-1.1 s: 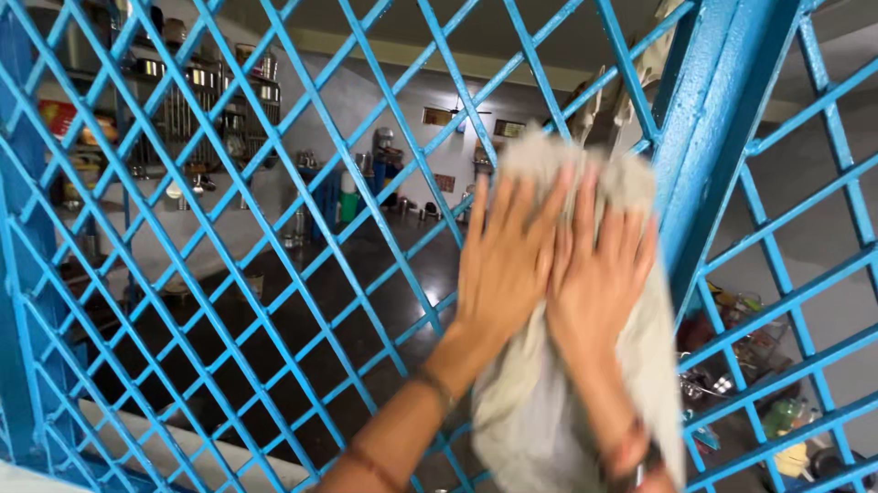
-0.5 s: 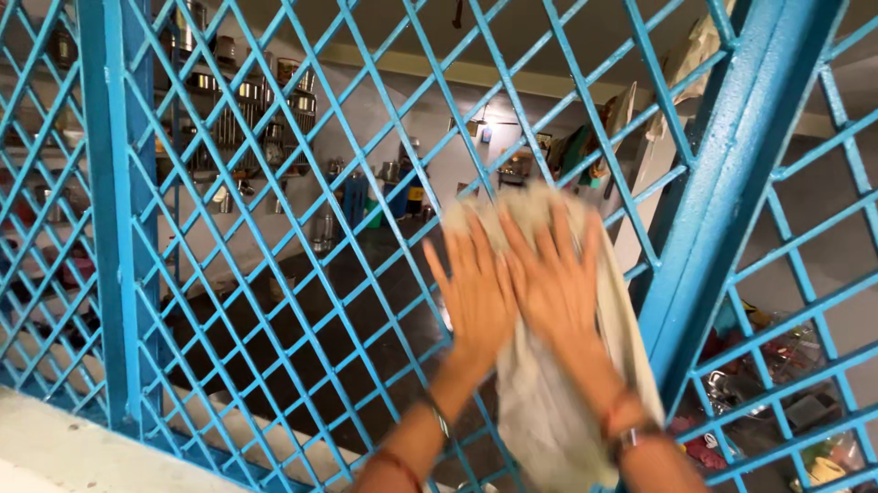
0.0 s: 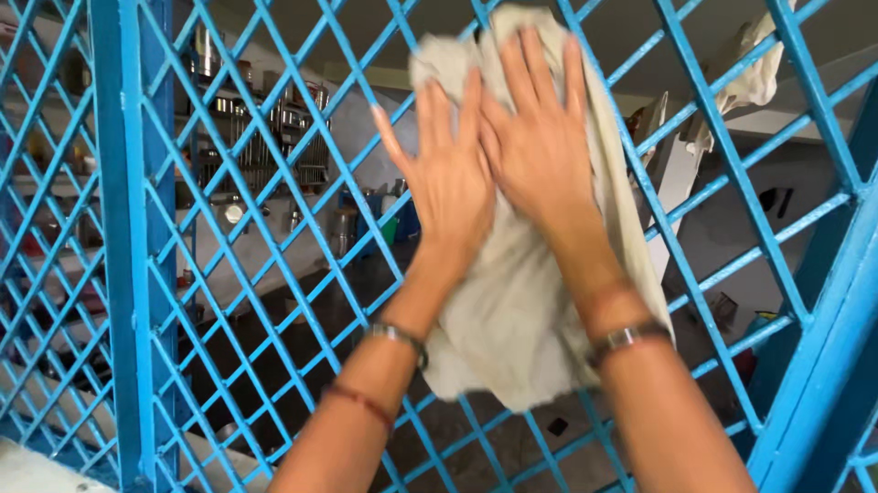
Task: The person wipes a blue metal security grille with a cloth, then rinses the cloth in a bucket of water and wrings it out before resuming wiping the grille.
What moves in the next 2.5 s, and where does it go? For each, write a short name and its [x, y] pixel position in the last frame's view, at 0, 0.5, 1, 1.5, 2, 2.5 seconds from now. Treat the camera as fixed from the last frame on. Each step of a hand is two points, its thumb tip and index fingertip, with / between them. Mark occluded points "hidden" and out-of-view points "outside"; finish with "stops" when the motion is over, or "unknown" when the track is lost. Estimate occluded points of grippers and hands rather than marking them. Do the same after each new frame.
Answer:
light grey cloth: [528, 226] [548, 374] [432, 168] [470, 388] [318, 231] [287, 255]
left hand: [474, 136]/[464, 78] [506, 329]/[452, 289] [391, 87]/[335, 58] [443, 384]/[411, 353] [210, 265]/[224, 248] [171, 286]/[196, 271]
right hand: [477, 122]/[469, 74] [502, 323]/[500, 306] [369, 81]/[348, 49] [434, 380]/[420, 341] [235, 166]/[206, 124] [217, 189]/[206, 137]

